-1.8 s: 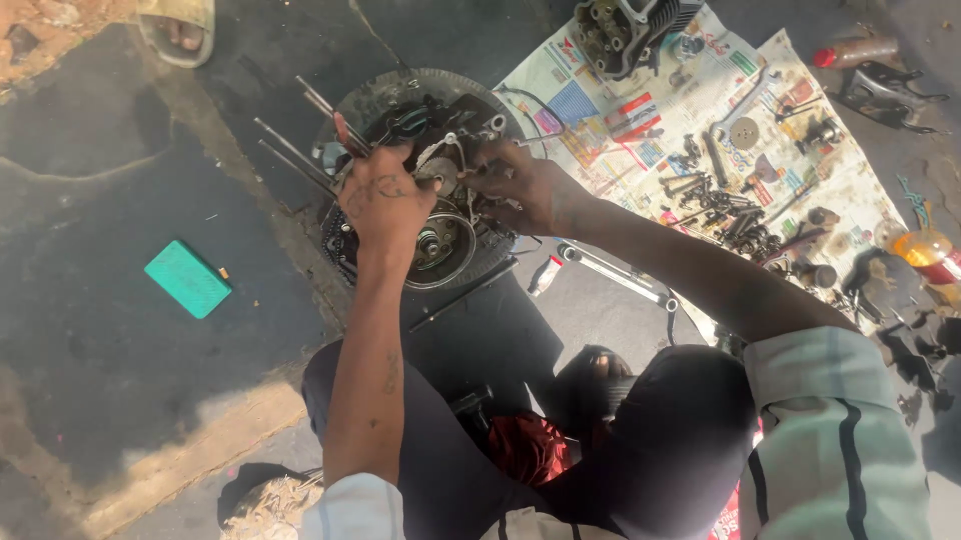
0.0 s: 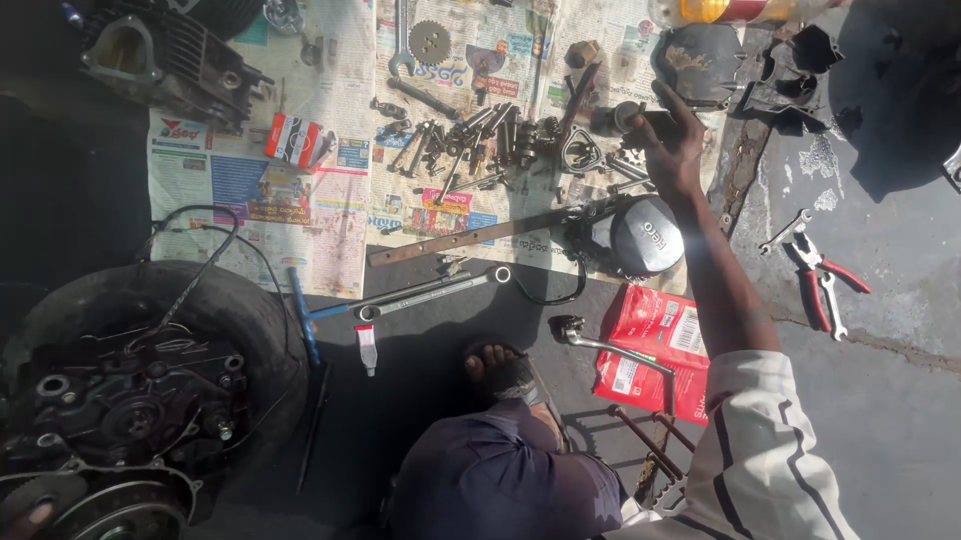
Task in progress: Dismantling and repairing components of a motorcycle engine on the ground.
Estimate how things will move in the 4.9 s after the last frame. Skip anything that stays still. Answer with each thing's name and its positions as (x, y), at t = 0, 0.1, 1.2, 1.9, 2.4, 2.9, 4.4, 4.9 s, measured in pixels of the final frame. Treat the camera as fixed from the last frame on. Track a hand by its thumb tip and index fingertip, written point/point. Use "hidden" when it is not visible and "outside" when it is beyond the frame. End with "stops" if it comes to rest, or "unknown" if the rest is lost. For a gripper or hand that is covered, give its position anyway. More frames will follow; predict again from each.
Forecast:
motorcycle engine crankcase: (113, 442) (113, 442) (35, 476) (9, 505) outside outside (117, 436) (117, 436)
small steel starter gear: (42, 498) (54, 487) hidden hidden outside outside hidden hidden
left hand: (64, 466)/(61, 439) (59, 482)/(55, 454) outside outside outside outside unknown
right hand: (632, 116)/(635, 97) (579, 122)/(579, 91) (4, 515)/outside outside outside outside (710, 188)/(705, 189) (691, 128)/(689, 124)

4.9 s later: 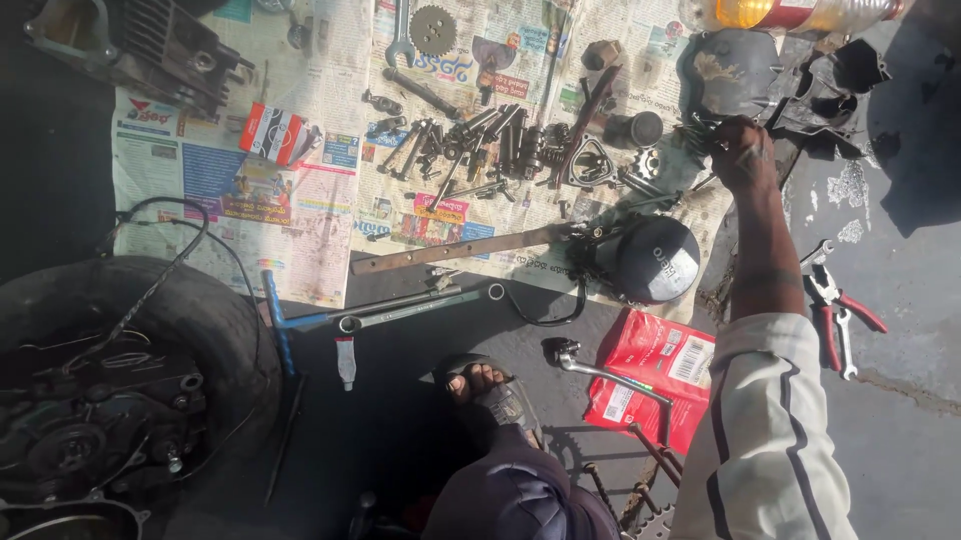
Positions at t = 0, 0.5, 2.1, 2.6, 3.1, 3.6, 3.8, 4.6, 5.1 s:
motorcycle engine crankcase: (90, 447) outside (144, 472) (144, 472) outside outside outside outside outside
right hand: (707, 141)/(705, 136) (535, 121)/(493, 96) (440, 388)/(435, 375) (652, 264)/(651, 257) (479, 283)/(484, 277) outside outside outside outside

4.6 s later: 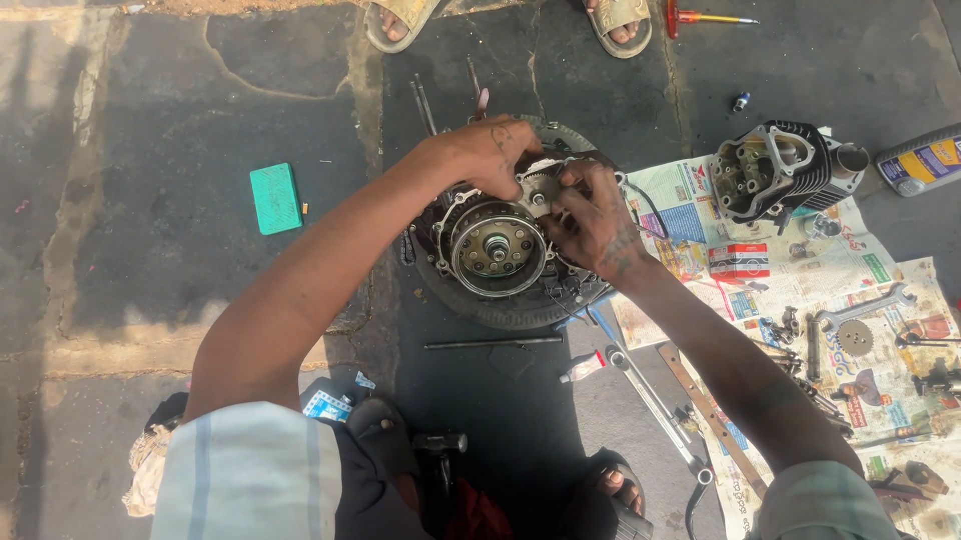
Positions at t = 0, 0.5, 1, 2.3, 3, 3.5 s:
motorcycle engine crankcase: (510, 218) (513, 216) (517, 213) (523, 201) (506, 207) (506, 207)
small steel starter gear: (541, 195) (544, 188) (549, 185) stops
left hand: (513, 197)/(529, 167) (516, 192)/(532, 163) (539, 197)/(542, 140) (547, 187)/(557, 141) (502, 163)/(518, 143) (408, 202)/(407, 196)
right hand: (548, 225)/(555, 205) (552, 215)/(564, 203) (554, 214)/(558, 189) (561, 207)/(566, 182) (570, 200)/(565, 183) (572, 200)/(561, 176)

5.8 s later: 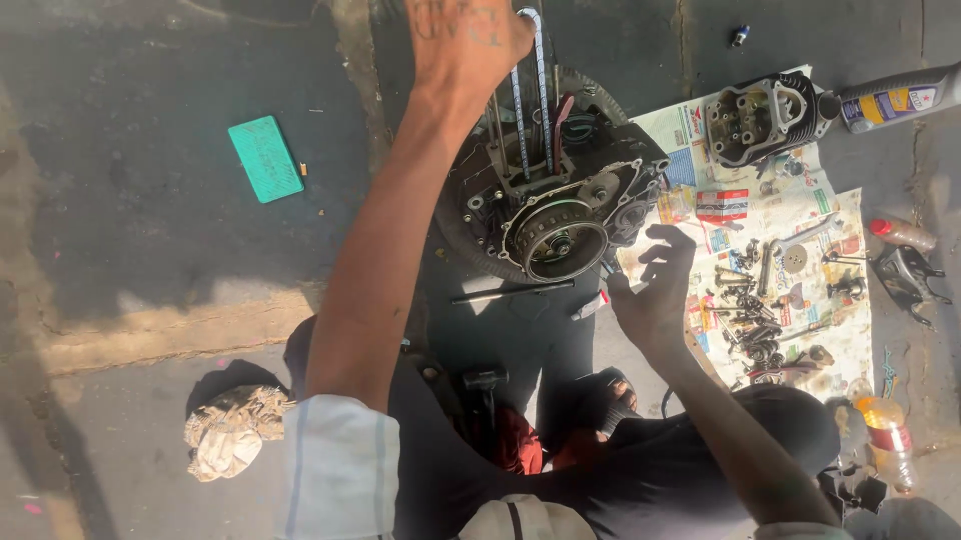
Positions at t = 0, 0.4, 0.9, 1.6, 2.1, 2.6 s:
round metal flywheel rotor: (562, 243) (567, 267) (586, 262) (576, 263) (581, 263) (584, 272)
metal timing chain: (533, 90) (533, 133) (545, 134) (539, 129) (537, 135) (484, 174)
left hand: (499, 18)/(486, 23) (519, 64)/(493, 44) (526, 62)/(493, 33) (523, 56)/(488, 31) (514, 63)/(504, 5) (445, 131)/(410, 79)
right hand: (612, 279)/(642, 234) (540, 310)/(605, 281) (539, 275)/(622, 250) (531, 282)/(624, 255) (555, 298)/(635, 255) (593, 303)/(649, 257)

